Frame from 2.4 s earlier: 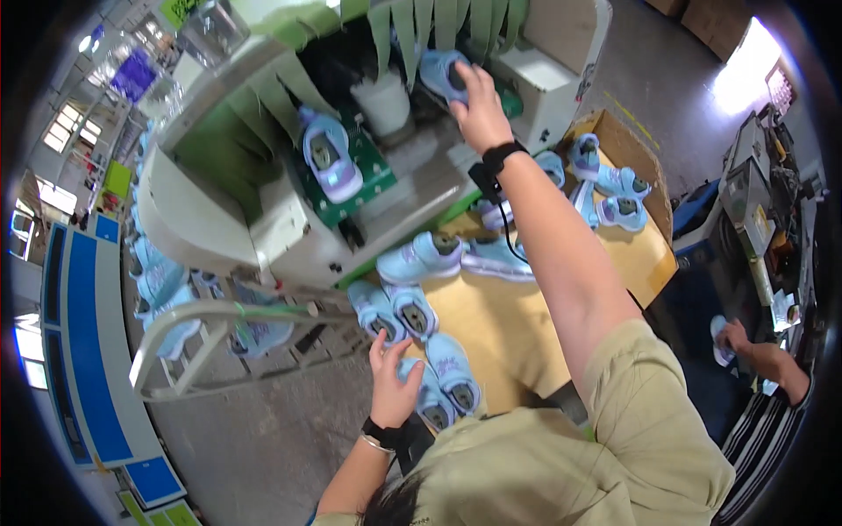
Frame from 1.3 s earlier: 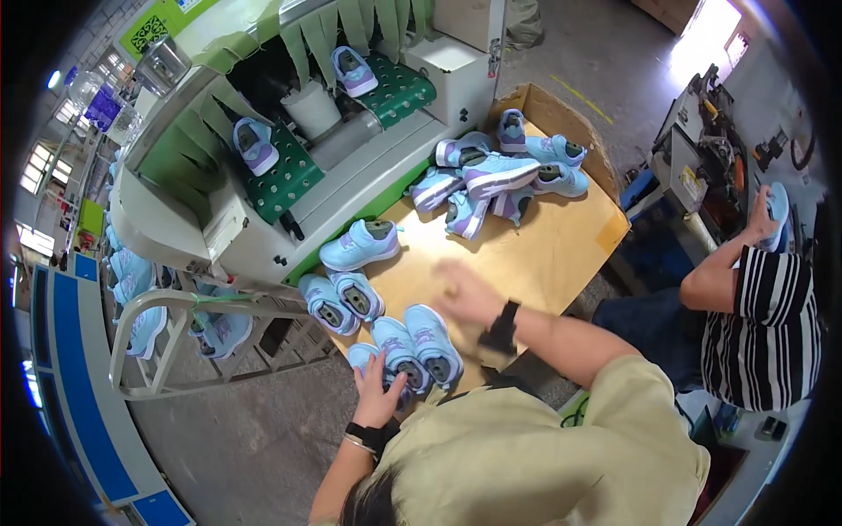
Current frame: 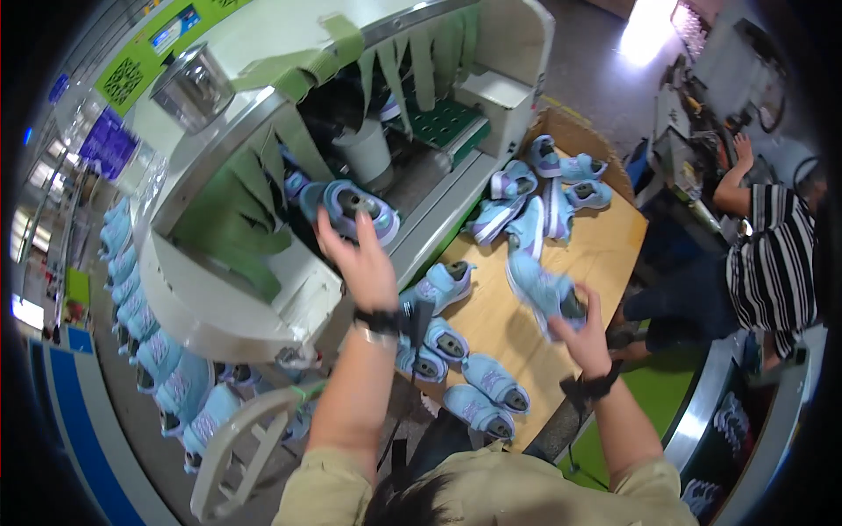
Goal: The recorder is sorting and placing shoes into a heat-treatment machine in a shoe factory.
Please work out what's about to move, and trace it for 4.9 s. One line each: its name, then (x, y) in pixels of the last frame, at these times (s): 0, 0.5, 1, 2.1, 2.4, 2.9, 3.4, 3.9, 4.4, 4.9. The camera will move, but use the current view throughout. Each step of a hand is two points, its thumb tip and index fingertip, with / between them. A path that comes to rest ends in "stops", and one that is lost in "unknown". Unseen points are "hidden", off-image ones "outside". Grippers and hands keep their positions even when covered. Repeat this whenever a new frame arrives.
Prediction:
light blue sneaker: (353, 210) (322, 183) (322, 183) (322, 183) (322, 183) hidden hidden hidden hidden hidden
light blue sneaker: (546, 292) (405, 112) (405, 112) (405, 112) hidden hidden hidden hidden hidden hidden
light blue sneaker: (438, 285) (438, 285) (457, 287) (454, 128) (458, 108) stops
light blue sneaker: (445, 339) (445, 339) (445, 339) (361, 226) (362, 195) (362, 195) (362, 195) (362, 195) (362, 195) hidden
light blue sneaker: hidden hidden (537, 297) (537, 297) (537, 297) (541, 349) (579, 374) (573, 354) (549, 350) (537, 388)
light blue sneaker: hidden hidden hidden hidden (517, 242) (517, 242) (517, 242) (517, 242) (486, 296) (480, 340)
left hand: (368, 221)/(328, 210) (412, 417)/(413, 403) (440, 364)/(439, 347) (355, 253)/(401, 238) (342, 251)/(385, 233) (494, 321)/(484, 300) (554, 347)/(557, 335) (505, 265)/(475, 242) (472, 325)/(476, 279) (429, 393)/(417, 366)
right hand: (551, 321)/(571, 285) (464, 195)/(475, 153) (474, 314)/(486, 291) (482, 146)/(490, 114) (478, 153)/(498, 110) (530, 363)/(540, 338) (547, 377)/(574, 366) (547, 382)/(567, 358) (526, 382)/(536, 359) (573, 253)/(605, 260)

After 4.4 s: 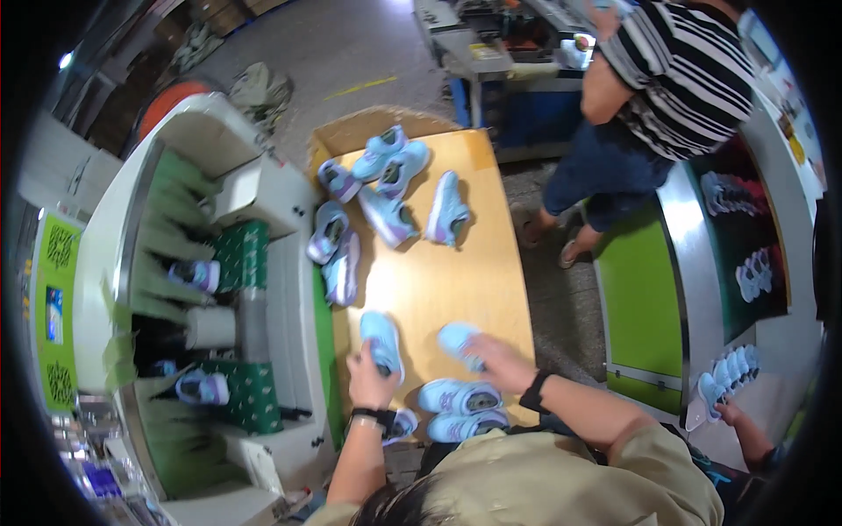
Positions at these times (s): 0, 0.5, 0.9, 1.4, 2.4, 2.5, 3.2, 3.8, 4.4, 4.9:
light blue sneaker: (463, 345) (480, 385) stops
light blue sneaker: (382, 345) (400, 391) stops
light blue sneaker: (447, 208) (454, 206) (544, 339) (572, 393) (561, 421) stops
left hand: (395, 371)/(364, 339) (406, 450)/(382, 437) (423, 438)/(388, 411) (423, 426)/(390, 398) (427, 421)/(397, 397) (427, 419)/(397, 396) (421, 413)/(399, 395) (412, 411)/(384, 377) (408, 391)/(381, 361) (413, 401)/(383, 367)
right hand: (479, 372)/(469, 350) (421, 240)/(458, 212) (522, 352)/(522, 316) (550, 389)/(568, 368) (551, 423)/(559, 393) (552, 424)/(560, 392) (555, 423)/(564, 397) (547, 424)/(557, 402) (548, 419)/(557, 400) unknown

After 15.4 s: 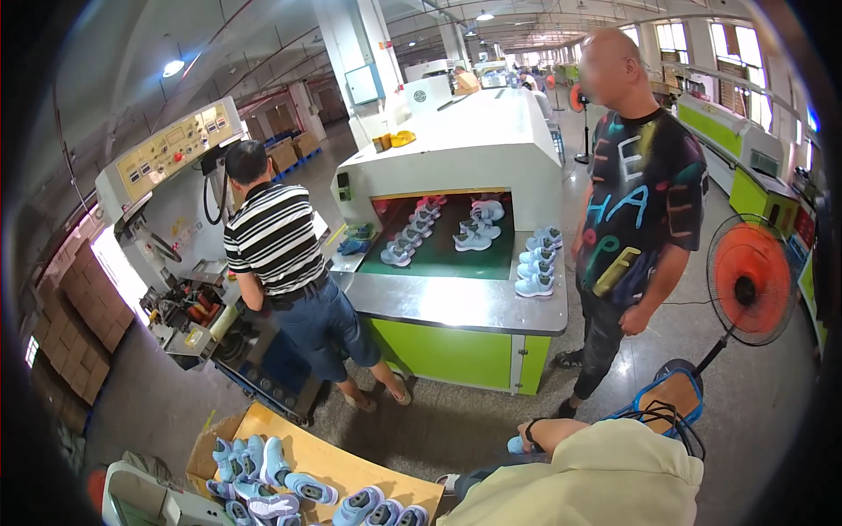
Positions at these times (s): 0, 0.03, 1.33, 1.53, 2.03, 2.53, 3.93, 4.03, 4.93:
light blue sneaker: hidden hidden (518, 422) (463, 417) (295, 524) hidden hidden hidden hidden
light blue sneaker: hidden hidden (265, 463) (265, 463) (265, 463) (265, 463) (300, 461) (295, 460) hidden
left hand: outside outside outside outside outside/(316, 523) unknown

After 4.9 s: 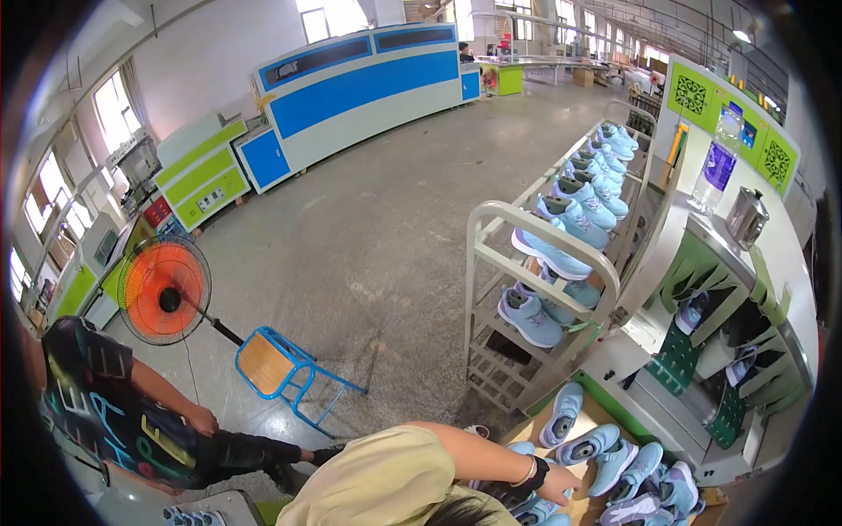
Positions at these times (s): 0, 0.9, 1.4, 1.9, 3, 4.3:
light blue sneaker: hidden (680, 337) (693, 323) (693, 323) (693, 323) hidden
light blue sneaker: hidden outside (741, 390) (740, 368) (740, 368) hidden
light blue sneaker: hidden (678, 479) (682, 475) (686, 469) (616, 466) (694, 345)
light blue sneaker: hidden hidden hidden hidden outside (750, 401)
left hand: (564, 505)/(575, 491) (666, 324)/(678, 357) (639, 349)/(652, 370) (555, 443)/(556, 455) (609, 454)/(612, 478) (582, 426)/(592, 437)
right hand: outside outside (727, 412)/(757, 393) (655, 477)/(697, 473) outside (743, 419)/(761, 406)

